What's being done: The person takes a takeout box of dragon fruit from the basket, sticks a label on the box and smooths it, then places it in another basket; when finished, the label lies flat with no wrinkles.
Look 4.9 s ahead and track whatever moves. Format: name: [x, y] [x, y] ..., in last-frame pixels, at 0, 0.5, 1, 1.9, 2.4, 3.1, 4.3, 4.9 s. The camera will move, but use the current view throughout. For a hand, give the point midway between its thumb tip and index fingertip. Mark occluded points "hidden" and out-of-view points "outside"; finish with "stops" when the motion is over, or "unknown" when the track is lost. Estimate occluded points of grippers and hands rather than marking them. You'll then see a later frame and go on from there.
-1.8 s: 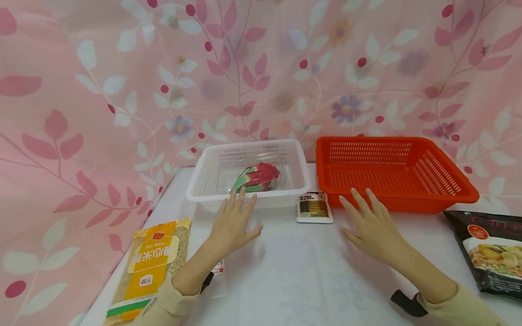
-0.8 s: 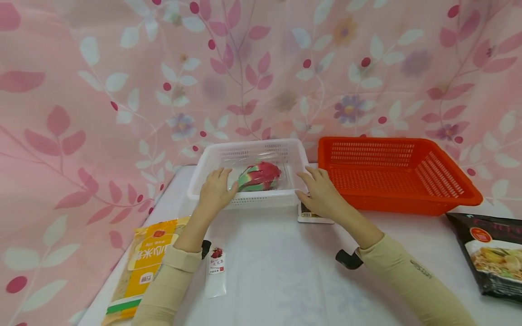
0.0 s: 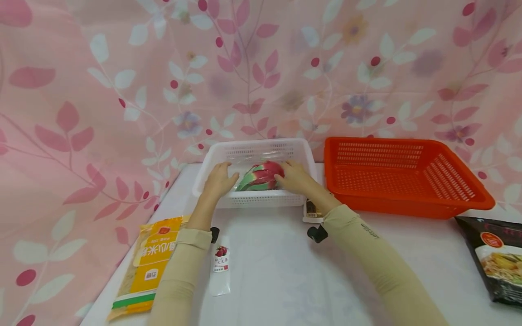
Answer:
clear plastic box of dragon fruit: [261, 174] [257, 173] [257, 173] [257, 173] [262, 164] [272, 156] [302, 198] [312, 223]
left hand: [232, 168] [237, 169] [242, 167] [243, 166] [242, 155] [251, 151] [268, 200] [281, 225]
right hand: [275, 170] [269, 165] [268, 167] [268, 163] [272, 154] [290, 146] [333, 200] [344, 227]

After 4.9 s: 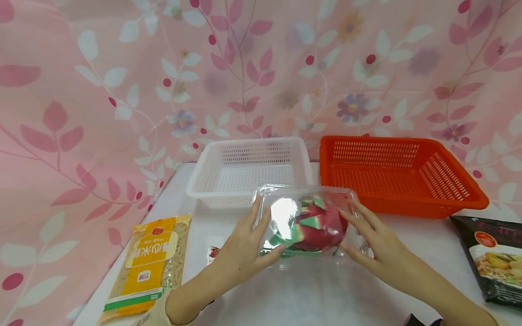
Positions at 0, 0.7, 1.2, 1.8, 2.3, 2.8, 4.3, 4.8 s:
clear plastic box of dragon fruit: [306, 225] [314, 244] [311, 242] stops
white dragon fruit label sticker: [214, 255] [214, 255] [214, 255] [214, 255] [214, 255] [215, 259] [225, 257] [249, 272]
white label backing paper: [214, 244] [214, 244] [214, 244] [214, 244] [214, 244] [210, 276] [223, 264] [260, 243]
left hand: [275, 227] [284, 245] [283, 243] [261, 240] [218, 263] [214, 263] [227, 256] [254, 271]
right hand: [339, 228] [340, 246] [338, 240] [335, 236] [312, 237] [305, 244] [295, 260] [276, 274]

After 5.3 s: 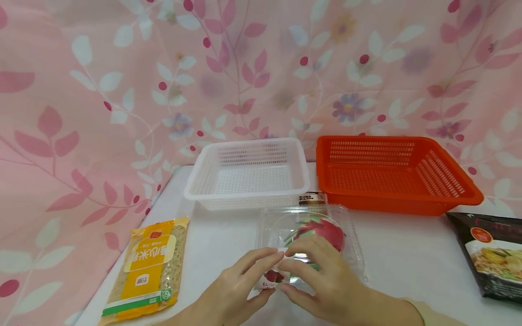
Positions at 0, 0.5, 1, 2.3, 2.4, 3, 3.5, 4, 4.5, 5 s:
white dragon fruit label sticker: [272, 279] [281, 284] [287, 299] [289, 286] [289, 283] [297, 276] [298, 275] [297, 274] [299, 267] [306, 246]
white label backing paper: [268, 281] [278, 262] [278, 285] [227, 254] [219, 254] [223, 260] [231, 265] [208, 270] [209, 270] [226, 273]
left hand: [278, 273] [289, 282] [289, 290] [233, 265] [227, 262] [232, 258] [227, 254] [214, 263] [210, 272] [225, 264]
right hand: [276, 280] [284, 280] [286, 293] [293, 280] [294, 279] [300, 275] [300, 274] [299, 273] [303, 268] [308, 251]

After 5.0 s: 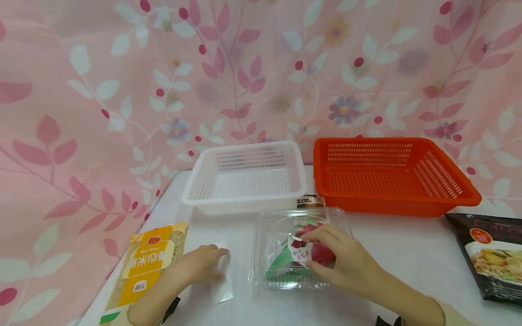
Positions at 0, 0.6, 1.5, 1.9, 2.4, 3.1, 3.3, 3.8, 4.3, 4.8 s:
white dragon fruit label sticker: [300, 250] [307, 234] stops
white label backing paper: [222, 278] [211, 260] stops
left hand: [223, 269] [270, 250] [299, 245] [298, 247] [302, 255] [316, 268] [315, 269] [286, 256] [269, 247] [271, 243]
right hand: [303, 254] [308, 236] [305, 235] [303, 236] [303, 232] [301, 219] [303, 220] [315, 233] [332, 235] [331, 239]

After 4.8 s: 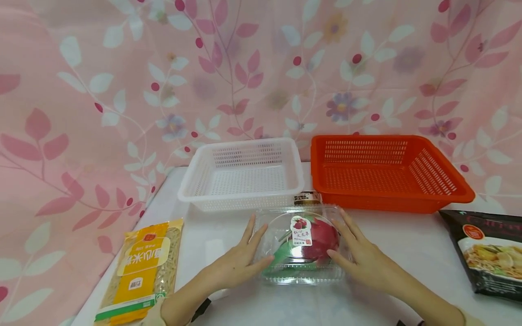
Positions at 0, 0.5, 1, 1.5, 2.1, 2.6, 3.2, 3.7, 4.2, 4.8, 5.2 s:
clear plastic box of dragon fruit: [302, 244] [302, 242] [303, 238] [312, 226] [330, 202] [345, 179] [356, 158] [366, 152] [370, 154] [369, 165] [367, 170]
white dragon fruit label sticker: [301, 231] [301, 231] [304, 227] [313, 216] [331, 192] [347, 167] [358, 141] [369, 135] [371, 140] [370, 154] [369, 161]
left hand: [268, 240] [274, 238] [277, 236] [284, 224] [299, 200] [314, 172] [327, 144] [338, 136] [344, 143] [348, 159] [349, 162]
right hand: [328, 235] [328, 236] [329, 234] [340, 223] [360, 202] [377, 176] [385, 147] [394, 138] [394, 142] [394, 154] [390, 160]

